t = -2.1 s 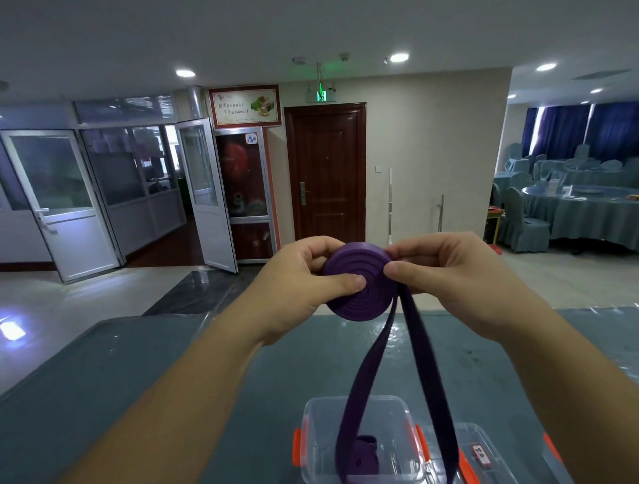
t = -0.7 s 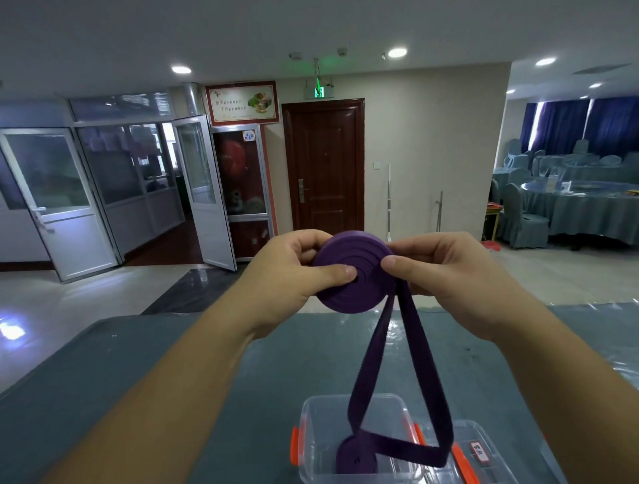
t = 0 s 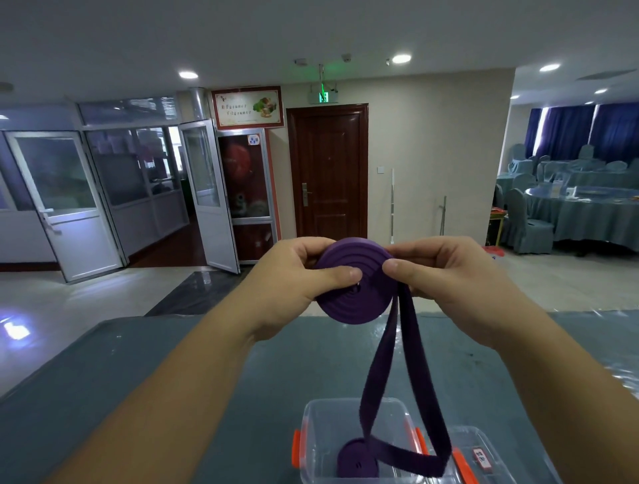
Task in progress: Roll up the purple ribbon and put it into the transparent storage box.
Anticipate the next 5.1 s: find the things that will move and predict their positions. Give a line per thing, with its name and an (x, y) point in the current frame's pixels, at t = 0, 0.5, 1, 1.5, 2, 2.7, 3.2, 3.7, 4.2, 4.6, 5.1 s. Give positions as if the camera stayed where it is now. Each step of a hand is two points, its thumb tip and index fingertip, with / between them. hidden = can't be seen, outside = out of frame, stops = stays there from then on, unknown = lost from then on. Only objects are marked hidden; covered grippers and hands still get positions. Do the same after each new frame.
purple ribbon: (355, 281) (359, 282) (360, 288) (359, 287) (363, 296) (366, 312) (319, 269) (324, 277) (359, 313) (364, 318) (357, 299)
left hand: (357, 276)/(359, 255) (357, 282)/(354, 254) (360, 292)/(357, 261) (356, 283)/(354, 260) (358, 297)/(359, 270) (363, 308)/(375, 264) (321, 267)/(315, 226) (326, 274)/(324, 233) (358, 311)/(374, 269) (362, 315)/(367, 286) (351, 296)/(352, 271)
right hand: (390, 266)/(375, 253) (393, 275)/(382, 259) (388, 271)/(376, 259) (392, 270)/(380, 260) (395, 268)/(381, 265) (391, 282)/(375, 276) (420, 320)/(406, 307) (429, 305)/(430, 296) (378, 281)/(364, 262) (384, 291)/(374, 283) (393, 285)/(380, 274)

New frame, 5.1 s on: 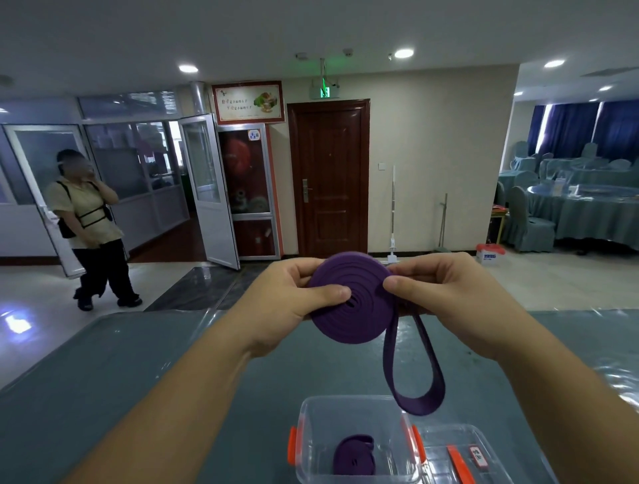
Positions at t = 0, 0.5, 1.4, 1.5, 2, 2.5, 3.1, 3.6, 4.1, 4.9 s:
purple ribbon: (352, 297) (350, 286) (359, 306) (357, 301) (362, 296) (361, 292) (381, 334) (372, 383) (354, 408) (356, 461)
left hand: (346, 294)/(347, 269) (341, 288)/(340, 265) (355, 305)/(351, 284) (352, 302)/(349, 282) (360, 297)/(354, 281) (359, 290)/(352, 278) (369, 321)/(368, 313) (362, 374)/(364, 371) (345, 402)/(348, 403) (341, 454)/(331, 463)
right hand: (388, 284)/(375, 272) (390, 278)/(375, 271) (393, 283)/(377, 290) (396, 283)/(378, 291) (406, 276)/(386, 268) (416, 295)/(411, 284) (419, 346)/(419, 329) (415, 383)/(410, 384) (378, 422)/(379, 409) (374, 451)/(369, 446)

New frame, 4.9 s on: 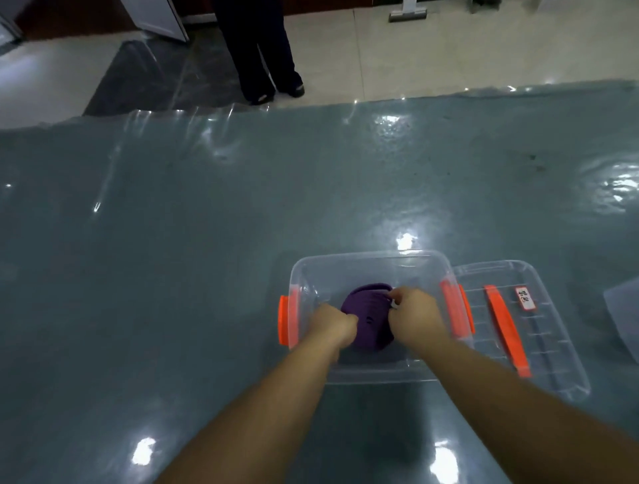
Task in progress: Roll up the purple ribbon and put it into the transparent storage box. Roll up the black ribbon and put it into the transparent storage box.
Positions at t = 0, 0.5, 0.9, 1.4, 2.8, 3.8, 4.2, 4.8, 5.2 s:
left hand: (350, 314)/(336, 317) (350, 308)/(330, 305) (346, 316)/(342, 319) (383, 351)/(390, 352) outside outside outside outside outside
right hand: (395, 310)/(386, 299) (396, 300)/(387, 288) (395, 305)/(392, 297) (431, 360)/(418, 332) outside outside outside outside outside

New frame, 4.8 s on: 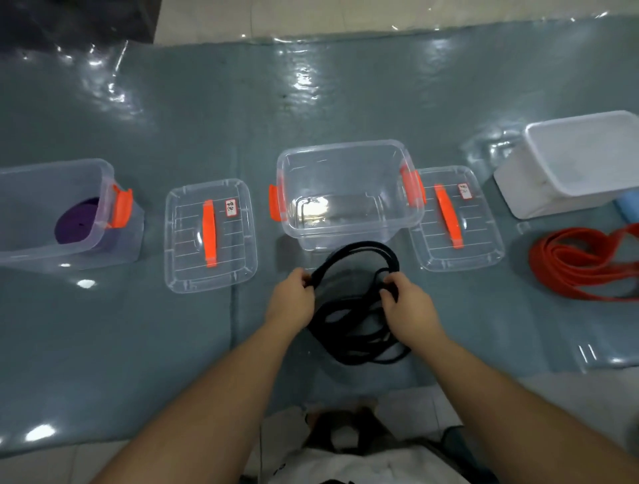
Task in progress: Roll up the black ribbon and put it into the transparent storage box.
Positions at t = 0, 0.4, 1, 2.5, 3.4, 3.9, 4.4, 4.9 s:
wide black ribbon: (349, 304) (354, 277) (364, 244) (425, 137) (377, 169) (436, 112) (511, 101) outside
thin black ribbon: (364, 344) (355, 355) (383, 379) (398, 337) (398, 337) (398, 337) (398, 337) (362, 293)
left hand: (308, 286)/(310, 284) (323, 253)/(322, 238) (386, 133)/(392, 110) outside (325, 97)/(354, 128) outside (308, 257)/(312, 264) (345, 245)/(350, 249)
right hand: (384, 291)/(385, 284) (379, 272)/(387, 233) (388, 195)/(385, 168) outside (424, 168)/(422, 159) (407, 156)/(426, 180) (505, 125)/(468, 111) outside/(591, 58)

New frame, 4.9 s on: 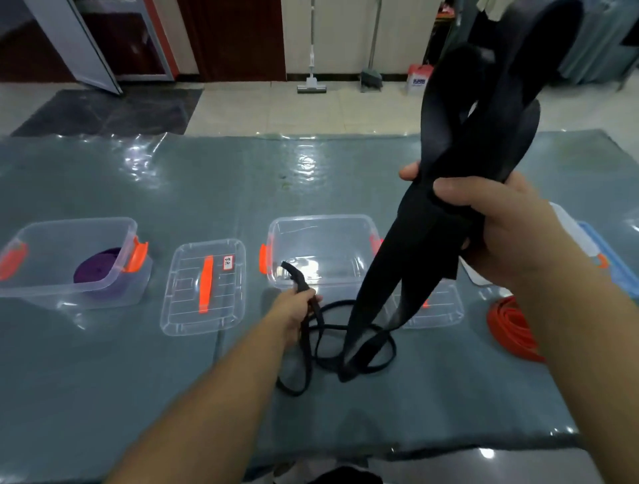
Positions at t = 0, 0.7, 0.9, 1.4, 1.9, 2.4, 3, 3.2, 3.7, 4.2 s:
wide black ribbon: (454, 175) (393, 252) (404, 257) (401, 273) (394, 282) (391, 273) (369, 263) (339, 252) (378, 253) (361, 250)
thin black ribbon: (324, 334) (316, 330) (329, 326) (320, 336) (316, 348) (325, 347) stops
transparent storage box with orange latches: (319, 254) (311, 268) (311, 267) (311, 267) (311, 267) (306, 262) (299, 249) stops
left hand: (317, 295)/(321, 299) (284, 286)/(292, 286) (310, 307)/(316, 303) (296, 386)/(299, 388) (290, 366)/(289, 347) (277, 300)/(279, 306) (268, 263)/(265, 270) (308, 234)/(308, 212) (257, 306)/(270, 294) (293, 160)/(298, 138)
right hand: (434, 191)/(407, 180) (377, 262)/(389, 272) (390, 265)/(399, 275) (395, 281)/(409, 290) (389, 291)/(400, 294) (387, 284)/(398, 289) (366, 273)/(382, 278) (334, 271)/(343, 264) (368, 153)/(351, 153) (336, 141)/(330, 125)

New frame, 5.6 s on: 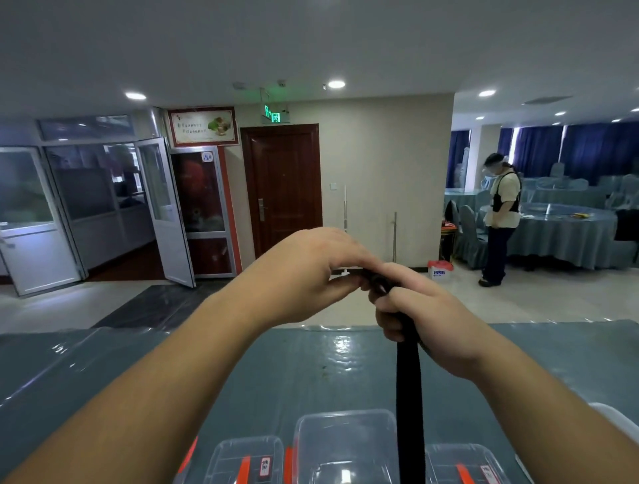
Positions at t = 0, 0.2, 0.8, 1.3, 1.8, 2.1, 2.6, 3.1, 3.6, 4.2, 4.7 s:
wide black ribbon: (407, 364) (392, 357) (388, 345) (388, 339) (381, 331) (392, 331) (381, 334) (388, 305) (393, 299) (383, 291) (384, 280)
left hand: (361, 274)/(385, 264) (361, 267)/(377, 257) (361, 265)/(370, 256) (367, 271)/(372, 252) (365, 261)/(361, 253) (382, 277)/(374, 255) (371, 274)/(367, 257) (369, 279)/(375, 255) (377, 297)/(383, 280) (373, 279)/(379, 267) (378, 276)/(384, 259)
right hand: (378, 304)/(359, 292) (374, 278)/(365, 279) (379, 282)/(366, 284) (393, 259)/(372, 260) (394, 271)/(383, 261) (393, 267)/(390, 257) (387, 274)/(377, 252) (383, 282)/(384, 263) (385, 304)/(374, 275) (383, 292)/(378, 271) (392, 284)/(388, 263)

